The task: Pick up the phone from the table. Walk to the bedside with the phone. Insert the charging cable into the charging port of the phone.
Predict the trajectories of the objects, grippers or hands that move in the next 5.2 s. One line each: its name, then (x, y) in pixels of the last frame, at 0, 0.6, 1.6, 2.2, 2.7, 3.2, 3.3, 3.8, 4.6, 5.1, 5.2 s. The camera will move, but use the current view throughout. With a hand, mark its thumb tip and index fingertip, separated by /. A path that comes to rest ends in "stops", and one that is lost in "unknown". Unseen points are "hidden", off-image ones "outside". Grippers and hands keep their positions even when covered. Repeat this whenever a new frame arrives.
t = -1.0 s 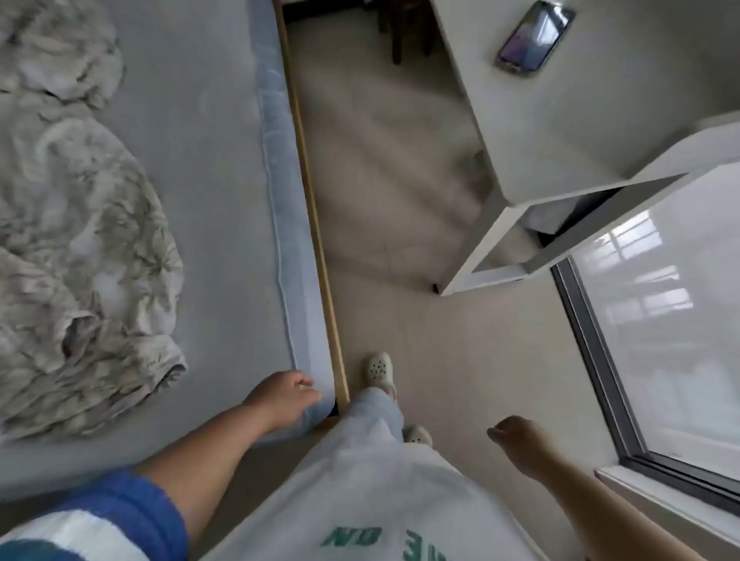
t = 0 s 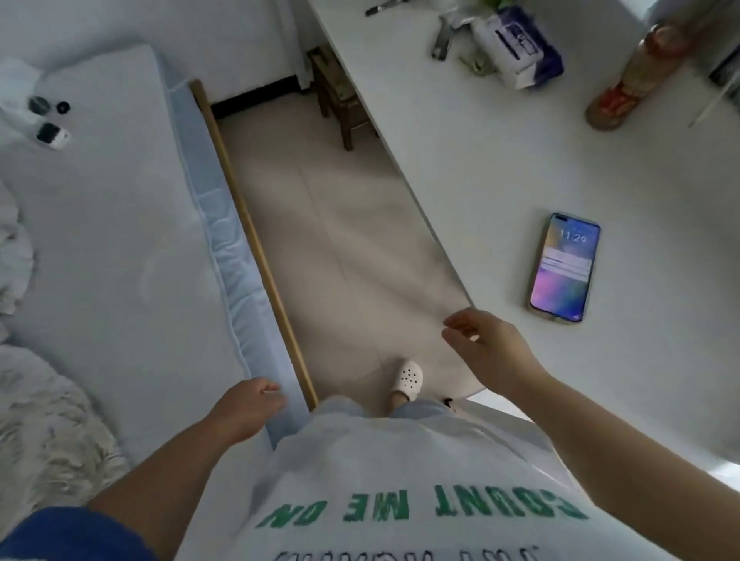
smartphone in a clear case: (564, 267) (565, 255) (430, 191) (211, 182) (107, 177) (97, 167) (83, 163) (82, 170) (34, 149) outside outside
white charging cable: hidden hidden (107, 127) (107, 127) (107, 127) (107, 127) (107, 127) (92, 146) (83, 154) (34, 98) (34, 98)
left hand: (286, 395)/(279, 388) (417, 191)/(432, 177) (444, 168)/(459, 191) (193, 144)/(237, 177) (107, 145)/(120, 174) (84, 141)/(107, 162) (68, 140)/(89, 155) (56, 156)/(86, 168) (1, 147)/(32, 150) outside outside
right hand: (445, 330)/(440, 325) (521, 261)/(609, 273) (412, 198)/(452, 173) (252, 161)/(266, 164) (245, 94)/(260, 102) (159, 53)/(158, 47) (138, 64)/(155, 69) (78, 119)/(89, 122) (47, 129)/(48, 128) outside outside

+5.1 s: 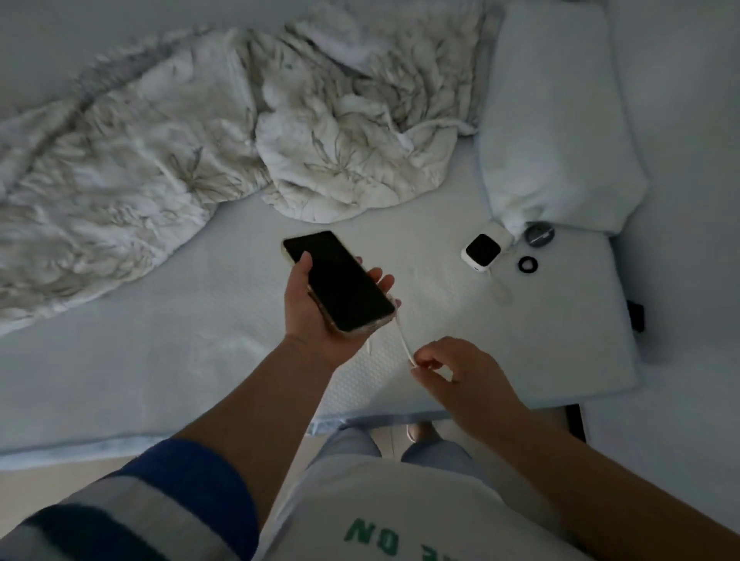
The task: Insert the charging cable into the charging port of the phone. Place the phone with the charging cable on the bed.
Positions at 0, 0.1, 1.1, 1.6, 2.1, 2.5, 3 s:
smartphone in a clear case: (339, 282) (339, 279) (317, 270) (332, 258) (329, 273) (335, 288) (363, 323)
white charging cable: (409, 355) (405, 359) (436, 315) (416, 388) (416, 378) (422, 397) (397, 437)
left hand: (315, 252)/(367, 258) (314, 248)/(369, 255) (283, 222)/(353, 239) (262, 212)/(368, 212) (263, 226)/(367, 227) (278, 242)/(368, 249) (317, 266)/(405, 298)
right hand: (409, 367)/(411, 366) (407, 376)/(406, 372) (430, 335)/(406, 341) (388, 351)/(348, 395) (385, 358)/(355, 399) (383, 369)/(353, 411) (372, 416)/(357, 422)

